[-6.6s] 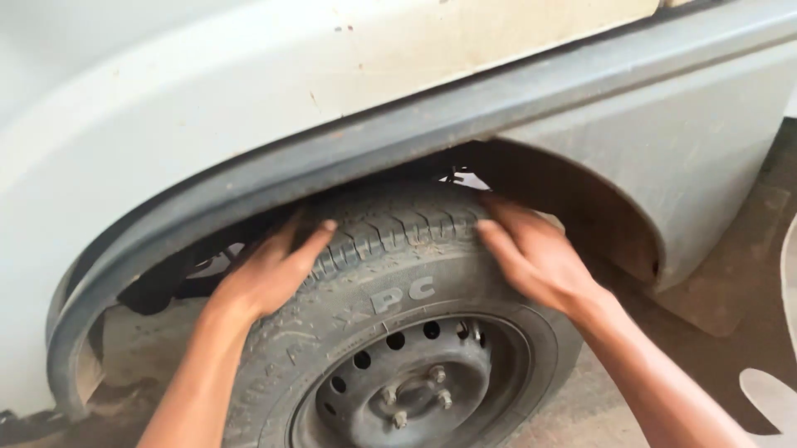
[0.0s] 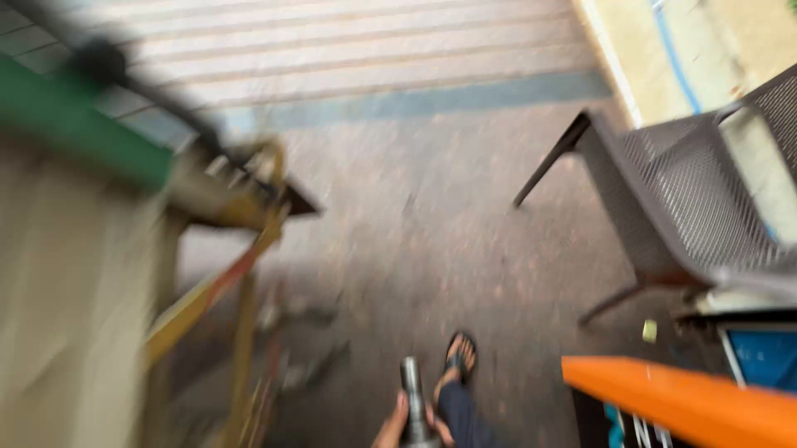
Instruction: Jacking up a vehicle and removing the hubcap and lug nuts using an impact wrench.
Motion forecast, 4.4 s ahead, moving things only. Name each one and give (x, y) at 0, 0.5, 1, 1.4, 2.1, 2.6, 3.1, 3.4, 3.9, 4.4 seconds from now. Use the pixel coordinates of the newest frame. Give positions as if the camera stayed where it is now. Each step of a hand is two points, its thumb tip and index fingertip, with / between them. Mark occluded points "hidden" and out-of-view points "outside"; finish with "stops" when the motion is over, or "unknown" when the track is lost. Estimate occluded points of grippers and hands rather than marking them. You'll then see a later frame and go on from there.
silver pneumatic impact wrench: (420, 429) outside outside outside outside outside outside outside outside outside
left hand: (398, 396)/(430, 420) outside outside outside unknown

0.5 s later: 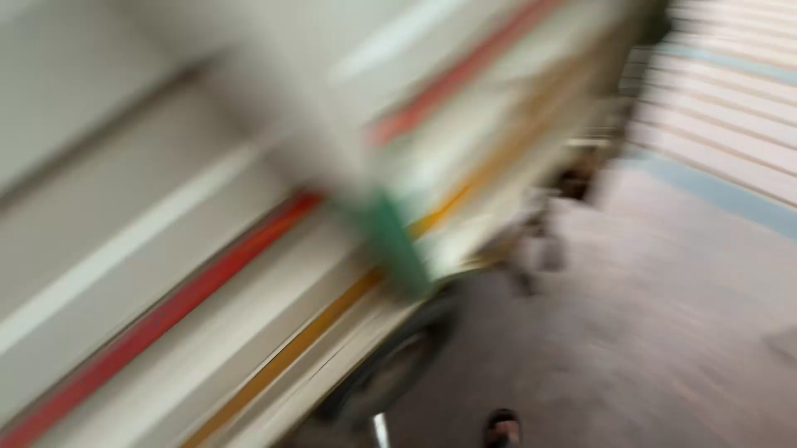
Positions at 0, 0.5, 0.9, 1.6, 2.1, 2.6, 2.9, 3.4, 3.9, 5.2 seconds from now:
silver pneumatic impact wrench: (382, 438) outside outside outside outside outside outside outside outside outside
left hand: (407, 402)/(423, 409) outside outside outside outside outside outside outside outside outside

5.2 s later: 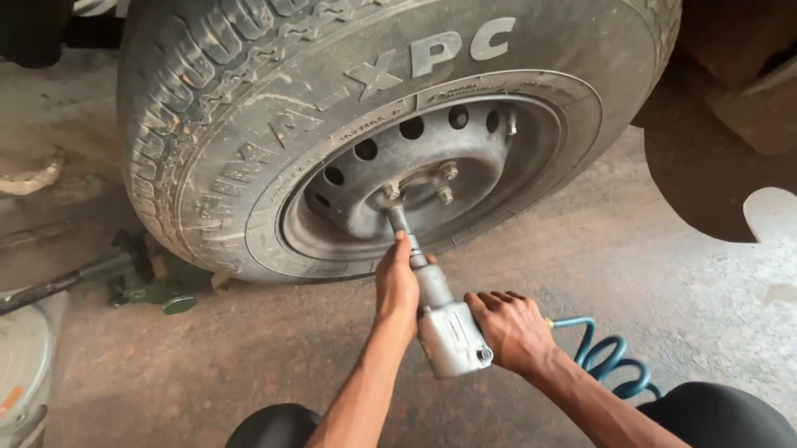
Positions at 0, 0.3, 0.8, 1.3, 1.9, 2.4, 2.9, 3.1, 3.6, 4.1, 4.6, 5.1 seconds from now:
silver pneumatic impact wrench: (443, 316) (440, 313) (438, 306) (440, 308) (445, 312) (442, 293) (433, 292) (434, 290) (435, 291) stops
blue coiled air hose: (610, 361) (613, 361) (606, 362) (617, 350) (658, 370) (645, 355) (597, 356) (601, 354) (598, 353) (600, 358) (613, 352) (613, 359)
left hand: (398, 233)/(421, 248) (394, 231)/(424, 255) (389, 232)/(421, 246) (388, 234)/(420, 250) (397, 204)/(409, 210) (387, 203)/(429, 217) (383, 194)/(415, 215) (380, 196)/(413, 213) (380, 199)/(416, 217) (385, 201)/(417, 216) (392, 205)/(422, 222) (392, 206)/(424, 213)
right hand: (474, 329)/(477, 308) (475, 329)/(474, 303) (470, 322)/(472, 303) (476, 322)/(475, 295) (486, 336)/(477, 278) (484, 323)/(480, 278) (469, 316)/(467, 285) (465, 316)/(467, 284) (468, 315)/(468, 286) (467, 316)/(466, 284) (477, 314)/(473, 283) (476, 317)/(481, 293)

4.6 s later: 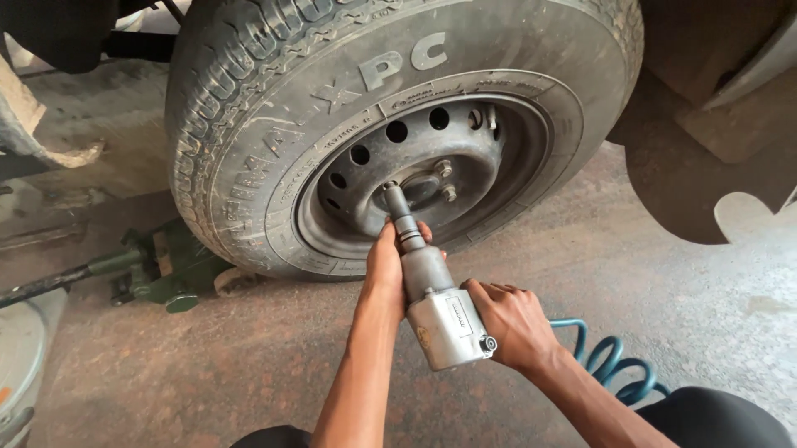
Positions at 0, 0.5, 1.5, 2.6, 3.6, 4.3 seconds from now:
silver pneumatic impact wrench: (438, 304) (439, 308) (480, 295) (486, 300) (486, 299) (480, 304)
blue coiled air hose: (613, 365) (614, 372) (667, 375) (643, 389) (626, 394) (643, 391)
left hand: (393, 218)/(422, 234) (393, 219)/(424, 226) (427, 198)/(463, 208) (428, 205)/(460, 211) (430, 210)/(461, 216) (431, 212)/(457, 218)
right hand: (476, 327)/(472, 295) (476, 330)/(480, 306) (520, 334)/(509, 285) (512, 337)/(505, 297) (499, 339)/(494, 300) (502, 341)/(499, 305)

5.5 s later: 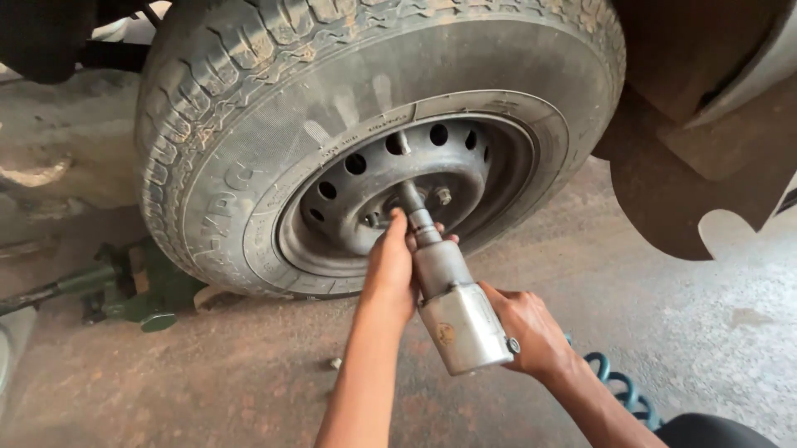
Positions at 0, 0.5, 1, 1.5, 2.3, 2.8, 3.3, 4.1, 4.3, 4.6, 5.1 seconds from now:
silver pneumatic impact wrench: (453, 299) (460, 304) (460, 304) (458, 302) (459, 313) (477, 341) (493, 335) (505, 323) (506, 319) (509, 319) (513, 327)
blue coiled air hose: (616, 386) (618, 382) (618, 381) (618, 383) (629, 382) (677, 380) (690, 390) (659, 385) (649, 385) (652, 382) (685, 391)
left hand: (391, 210)/(431, 218) (401, 212)/(432, 226) (400, 212)/(435, 222) (399, 208)/(434, 221) (388, 205)/(422, 205) (393, 217)/(405, 223) (397, 301)/(377, 311) (434, 227)/(468, 245) (435, 226)/(468, 243) (436, 220)/(467, 238) (432, 222)/(469, 233)
right hand: (476, 337)/(477, 303) (479, 339)/(475, 300) (481, 339)/(479, 302) (479, 337)/(474, 297) (490, 343)/(486, 306) (523, 353)/(508, 308) (527, 342)/(517, 313) (519, 337)/(513, 308) (517, 338)/(510, 305) (518, 339)/(511, 306) (533, 343)/(514, 279)

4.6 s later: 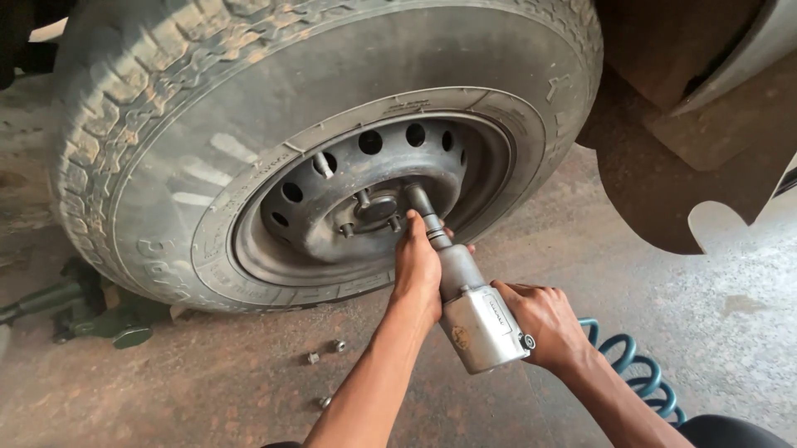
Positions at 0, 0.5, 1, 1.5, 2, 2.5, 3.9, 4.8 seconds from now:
tire on steel wheel: (346, 168) (346, 168) (346, 168) (346, 168) (346, 168) (346, 168) (346, 168) (443, 117)
silver pneumatic impact wrench: (472, 302) (474, 309) (466, 318) (472, 364) (522, 347) (539, 331) (582, 353) (582, 353)
blue coiled air hose: (633, 367) (664, 374) (691, 375) (714, 380) hidden hidden hidden hidden
steel lug nut: hidden hidden hidden (375, 243) (306, 311) (319, 291) hidden hidden
left hand: (411, 209)/(444, 227) (406, 210)/(444, 221) (389, 178)/(411, 179) (378, 214)/(384, 234) (321, 312)/(311, 303) (321, 316)/(281, 286) (163, 308)/(129, 291) (383, 93)/outside
right hand: (499, 328)/(491, 294) (513, 332)/(491, 266) (515, 332)/(499, 270) (545, 355)/(507, 300) (584, 343)/(555, 313) (592, 351)/(580, 320) unknown

